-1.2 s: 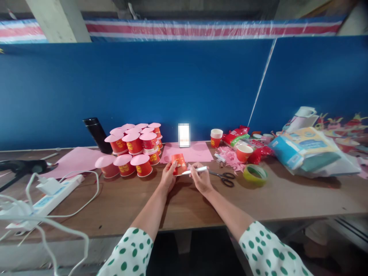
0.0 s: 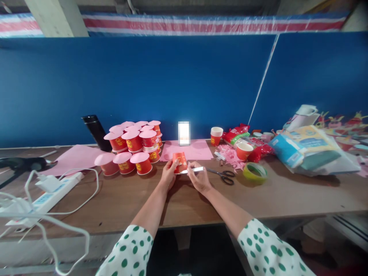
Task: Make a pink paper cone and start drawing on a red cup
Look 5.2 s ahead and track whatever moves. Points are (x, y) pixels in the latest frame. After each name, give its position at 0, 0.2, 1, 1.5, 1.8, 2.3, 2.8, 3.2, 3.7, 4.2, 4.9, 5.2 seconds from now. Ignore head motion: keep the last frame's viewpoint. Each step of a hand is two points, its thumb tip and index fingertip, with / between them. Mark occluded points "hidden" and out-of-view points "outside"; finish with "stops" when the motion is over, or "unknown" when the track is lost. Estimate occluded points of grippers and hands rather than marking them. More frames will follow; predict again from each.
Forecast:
right hand: (189, 168)/(189, 172) (189, 167)/(190, 171) (192, 165)/(192, 171) (194, 164)/(193, 170) (194, 164)/(193, 170) (192, 165)/(191, 170) (191, 167)/(188, 166) (189, 170)/(185, 167) stops

